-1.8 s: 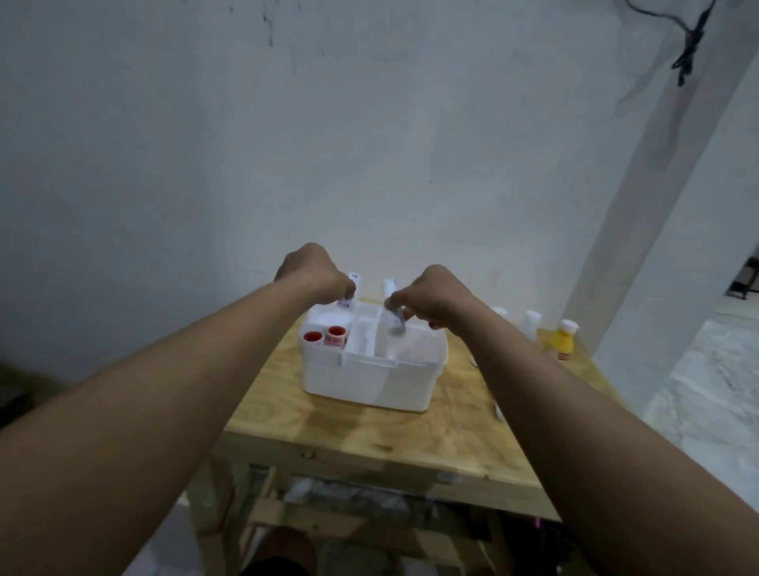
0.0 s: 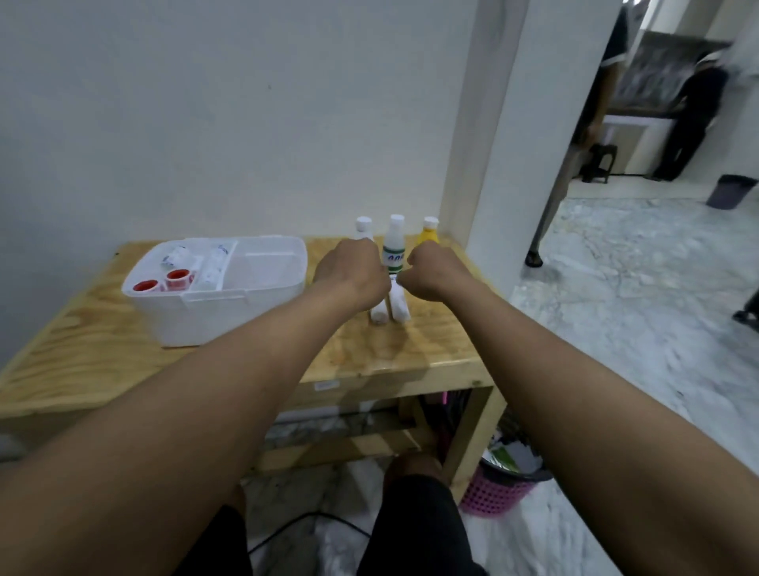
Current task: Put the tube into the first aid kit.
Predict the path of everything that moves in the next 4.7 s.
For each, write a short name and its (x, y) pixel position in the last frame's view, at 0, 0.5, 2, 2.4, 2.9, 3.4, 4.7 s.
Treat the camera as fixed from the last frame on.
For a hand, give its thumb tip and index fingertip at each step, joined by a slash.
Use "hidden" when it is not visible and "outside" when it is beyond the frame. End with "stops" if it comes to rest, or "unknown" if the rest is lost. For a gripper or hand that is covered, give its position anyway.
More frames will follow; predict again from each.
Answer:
white wrapped tube: (378, 309) (380, 300) (242, 214) (241, 245) (243, 281) (248, 278) (250, 280)
white wrapped tube: (398, 302) (404, 298) (293, 216) (276, 255) (275, 270) stops
left hand: (378, 264)/(369, 263) (379, 288)/(362, 284) (258, 217)/(247, 207) (247, 238)/(238, 232) (251, 272)/(255, 258) (253, 283)/(258, 268) (255, 263)/(256, 262)
right hand: (405, 275)/(411, 265) (394, 280)/(415, 293) (291, 222)/(295, 194) (275, 254)/(276, 238) (281, 272)/(279, 266) (281, 273)/(276, 269) (270, 256)/(278, 265)

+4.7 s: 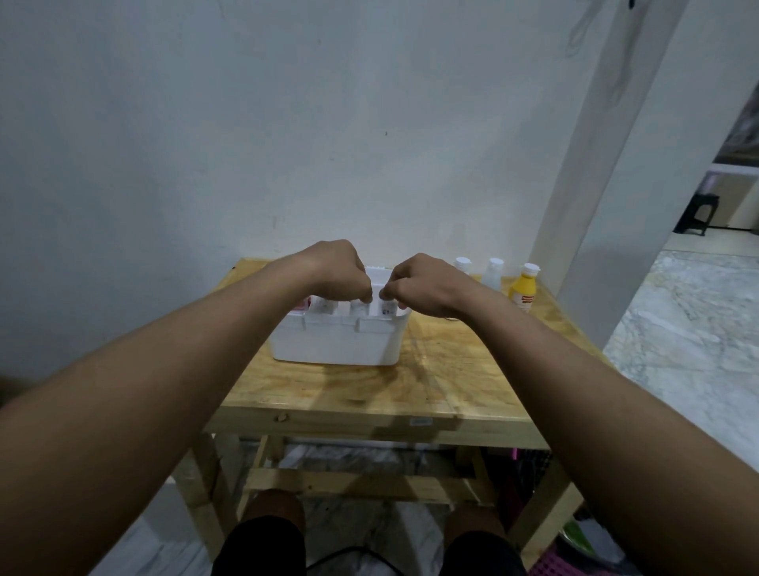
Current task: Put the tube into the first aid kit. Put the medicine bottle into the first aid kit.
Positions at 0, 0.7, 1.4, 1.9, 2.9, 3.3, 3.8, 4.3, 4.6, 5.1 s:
white bottle with red label: (461, 268) (461, 268) (475, 281) (472, 277) (370, 246) (357, 271) (358, 284) (357, 288) (357, 281) (357, 281)
white bottle with green label: (492, 276) (492, 276) (512, 278) (505, 282) (423, 226) (397, 244) (384, 280) (386, 286) (389, 280) (389, 280)
left hand: (369, 293)/(367, 291) (433, 246)/(430, 237) (473, 266)/(463, 249) (470, 257)/(462, 251) (378, 216)/(371, 207) (367, 245)/(360, 234) (366, 264)/(361, 252) (364, 267)/(359, 256) (361, 261)/(359, 249) (346, 302)/(335, 290)
right hand: (385, 288)/(387, 297) (472, 262)/(452, 248) (499, 269)/(497, 259) (487, 269)/(498, 270) (426, 195)/(440, 200) (404, 218)/(411, 219) (387, 261)/(390, 249) (388, 276)/(390, 259) (420, 257)/(413, 236) (508, 278)/(509, 257)

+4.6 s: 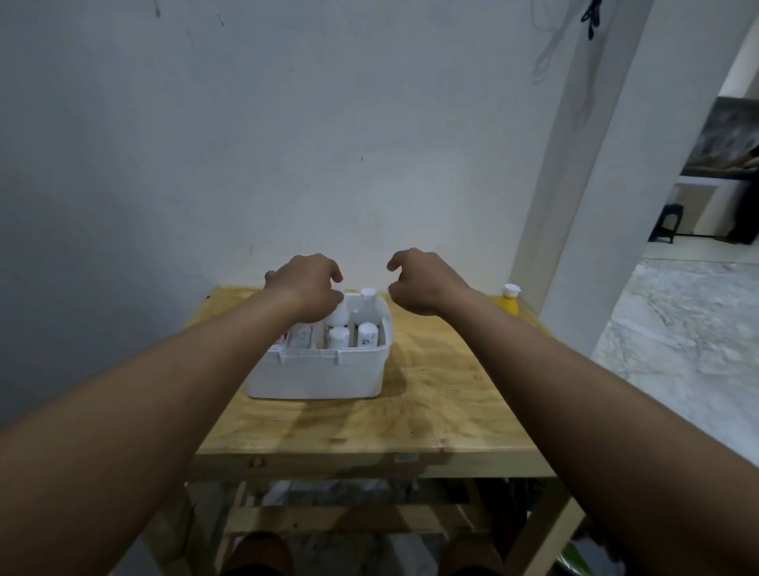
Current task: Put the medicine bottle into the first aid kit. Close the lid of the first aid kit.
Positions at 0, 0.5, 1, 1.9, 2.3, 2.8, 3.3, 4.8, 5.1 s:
yellow medicine bottle: (509, 302) (509, 302) (509, 329) (359, 276) (350, 303) (351, 328) stops
left hand: (340, 289)/(338, 276) (323, 336)/(312, 322) (328, 364)/(305, 341) (323, 367)/(313, 329) (325, 370)/(312, 331) (325, 370)/(313, 331) (320, 332)/(311, 301) (229, 224)/(263, 256) (232, 240)/(257, 264)
right hand: (400, 283)/(392, 261) (489, 300)/(489, 279) (504, 294)/(502, 288) (361, 235)/(366, 226) (347, 274)/(352, 259) (355, 311)/(355, 301) (377, 269)/(368, 274) (403, 219)/(382, 251) (396, 237)/(382, 263)

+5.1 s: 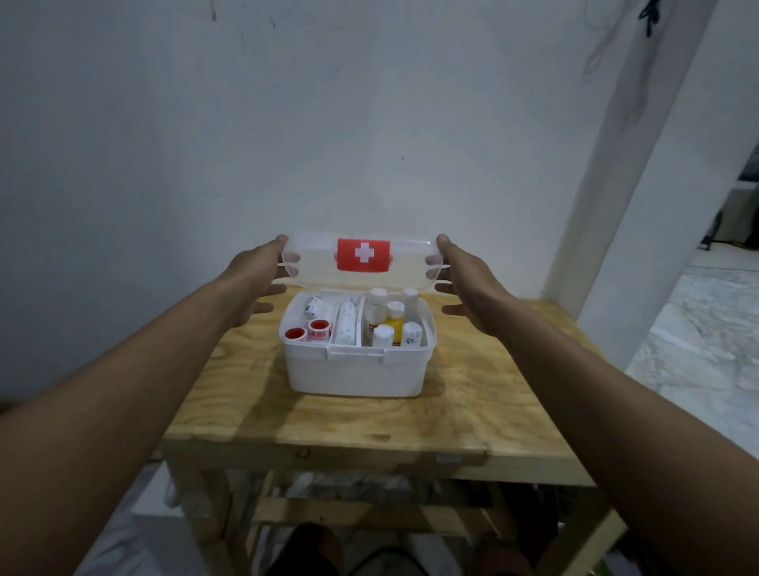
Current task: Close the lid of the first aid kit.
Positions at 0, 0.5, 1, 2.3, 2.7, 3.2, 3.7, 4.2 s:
first aid kit box with clear lid: (358, 344) (357, 345) (356, 346) (358, 347) (359, 345) (397, 309) (413, 281) (414, 281)
left hand: (282, 237)/(302, 261) (320, 276)/(311, 266) (331, 313)/(326, 277) (349, 361)/(327, 292) (340, 372)/(307, 291) (384, 332)/(354, 262) (403, 295)/(376, 244) (402, 294)/(375, 244)
right hand: (442, 237)/(425, 263) (398, 287)/(405, 269) (391, 335)/(386, 282) (374, 349)/(388, 295) (382, 367)/(413, 290) (427, 337)/(453, 269) (437, 302)/(458, 247) (437, 301)/(458, 246)

